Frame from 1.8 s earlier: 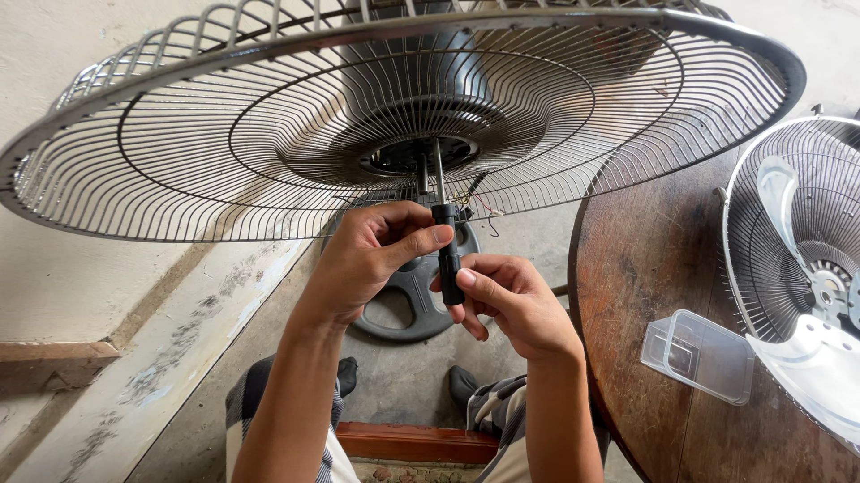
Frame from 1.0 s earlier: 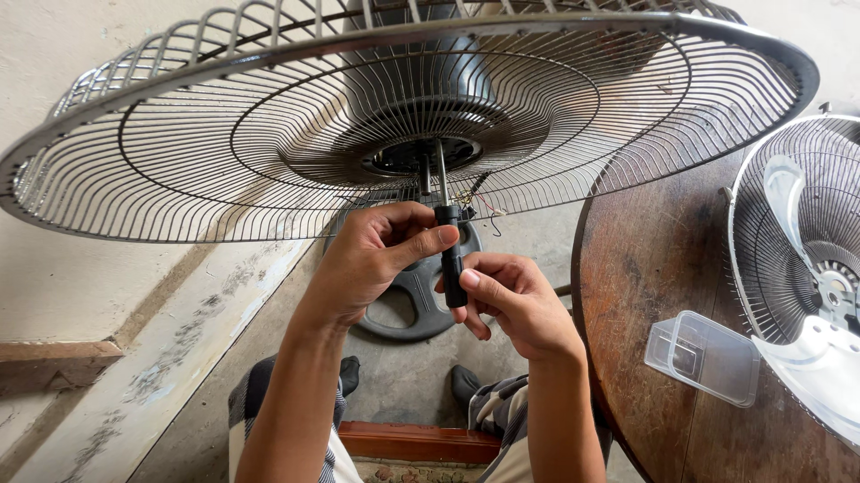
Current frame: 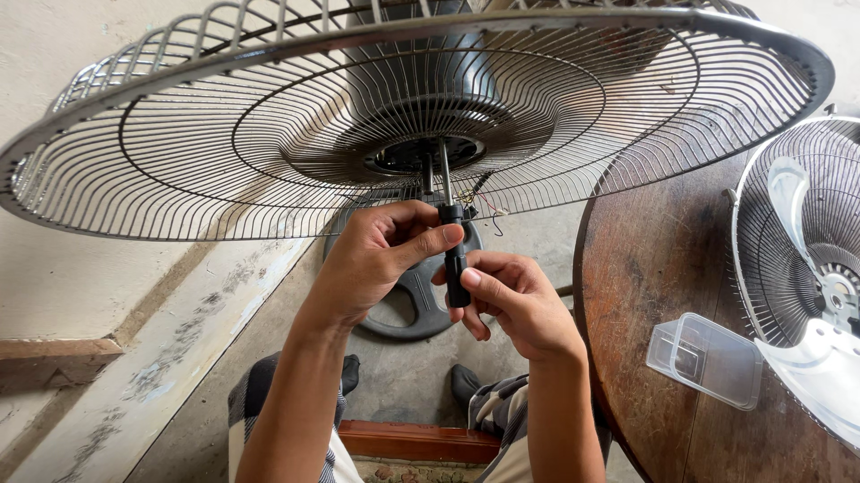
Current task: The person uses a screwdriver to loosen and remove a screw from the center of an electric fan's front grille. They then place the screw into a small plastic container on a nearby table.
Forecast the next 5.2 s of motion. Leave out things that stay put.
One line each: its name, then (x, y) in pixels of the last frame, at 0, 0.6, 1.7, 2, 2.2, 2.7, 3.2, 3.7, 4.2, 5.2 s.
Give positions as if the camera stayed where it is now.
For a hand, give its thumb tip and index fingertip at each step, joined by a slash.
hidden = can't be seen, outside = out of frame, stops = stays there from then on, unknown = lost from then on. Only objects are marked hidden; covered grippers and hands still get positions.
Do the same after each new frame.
left hand: (453, 233)/(453, 241) (454, 240)/(448, 246) (454, 240)/(446, 249) (452, 240)/(449, 245) (450, 240)/(450, 244) (451, 244)/(448, 249) (454, 242)/(453, 246) (451, 242)/(456, 243) (448, 238)/(451, 239) (447, 216)/(442, 225)
right hand: (467, 274)/(445, 281) (466, 273)/(446, 281) (468, 276)/(450, 282) (467, 275)/(450, 280) (470, 273)/(448, 280) (471, 274)/(458, 281) (467, 276)/(460, 280) (474, 267)/(449, 271) (471, 272)/(456, 280) (458, 257)/(434, 260)

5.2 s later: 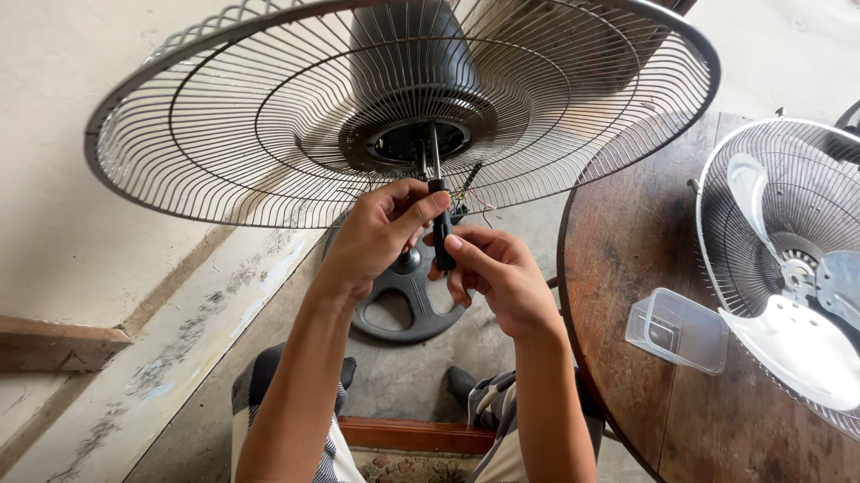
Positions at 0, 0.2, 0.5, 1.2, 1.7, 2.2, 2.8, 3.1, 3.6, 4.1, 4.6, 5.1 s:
left hand: (444, 200)/(440, 212) (444, 204)/(441, 210) (439, 204)/(445, 220) (443, 213)/(442, 229) (447, 215)/(441, 230) (438, 218)/(437, 222) (440, 217)/(437, 233) (440, 217)/(436, 229) stops
right hand: (455, 237)/(433, 242) (449, 236)/(429, 240) (446, 238)/(430, 241) (453, 238)/(435, 242) (454, 246)/(436, 249) (456, 244)/(435, 242) (453, 257)/(431, 257) (450, 259)/(432, 257) (456, 257)/(433, 249) (452, 258)/(436, 253) stops

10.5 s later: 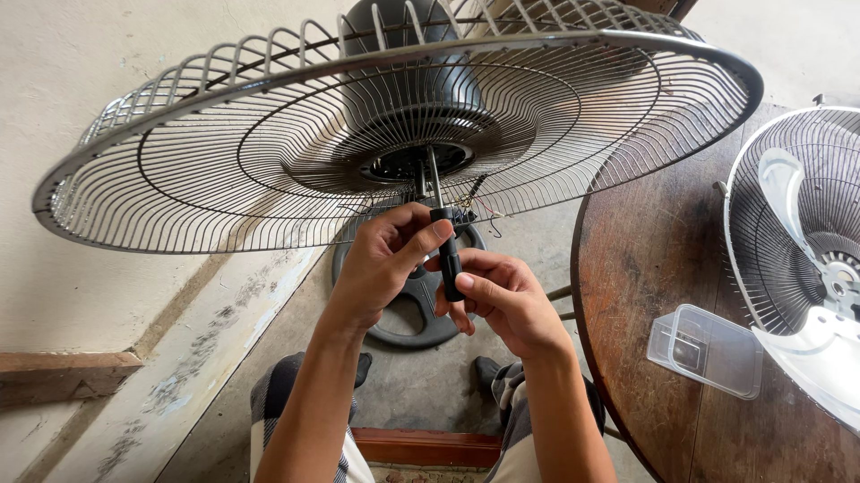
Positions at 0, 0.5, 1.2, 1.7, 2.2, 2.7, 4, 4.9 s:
left hand: (444, 229)/(443, 240) (444, 230)/(445, 237) (444, 230)/(445, 234) (441, 228)/(444, 232) (442, 230)/(445, 231) (437, 228)/(443, 233) (443, 231)/(446, 232) (427, 208)/(443, 217)

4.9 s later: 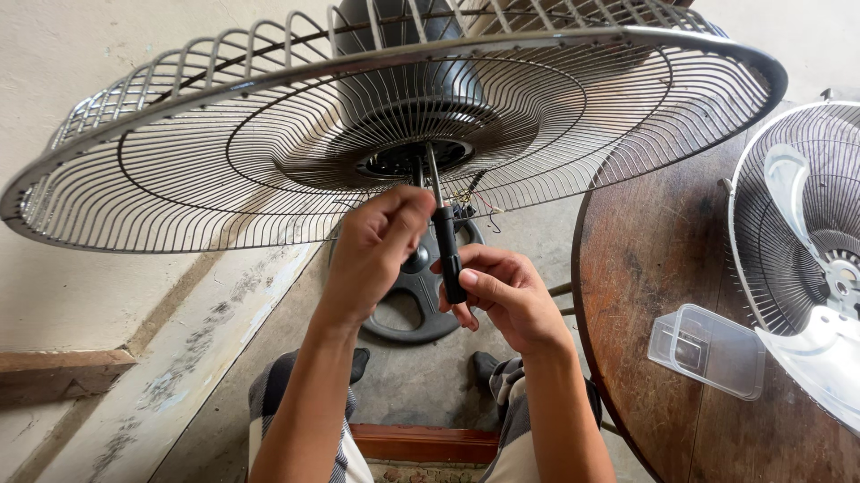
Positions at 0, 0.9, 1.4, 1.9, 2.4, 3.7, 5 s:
black-handled screwdriver: (445, 224) (452, 215) (454, 216) (455, 216) (459, 217) stops
left hand: (424, 201)/(441, 211) (410, 135)/(430, 161) (412, 131)/(436, 155) (410, 132)/(436, 160) (412, 135)/(438, 163) (413, 138)/(433, 155) (414, 143)/(435, 161)
right hand: (466, 272)/(448, 271) (477, 266)/(461, 259) (470, 271)/(463, 258) (468, 271)/(461, 259) (486, 266)/(456, 245) (473, 277)/(466, 249) (477, 278)/(470, 255)

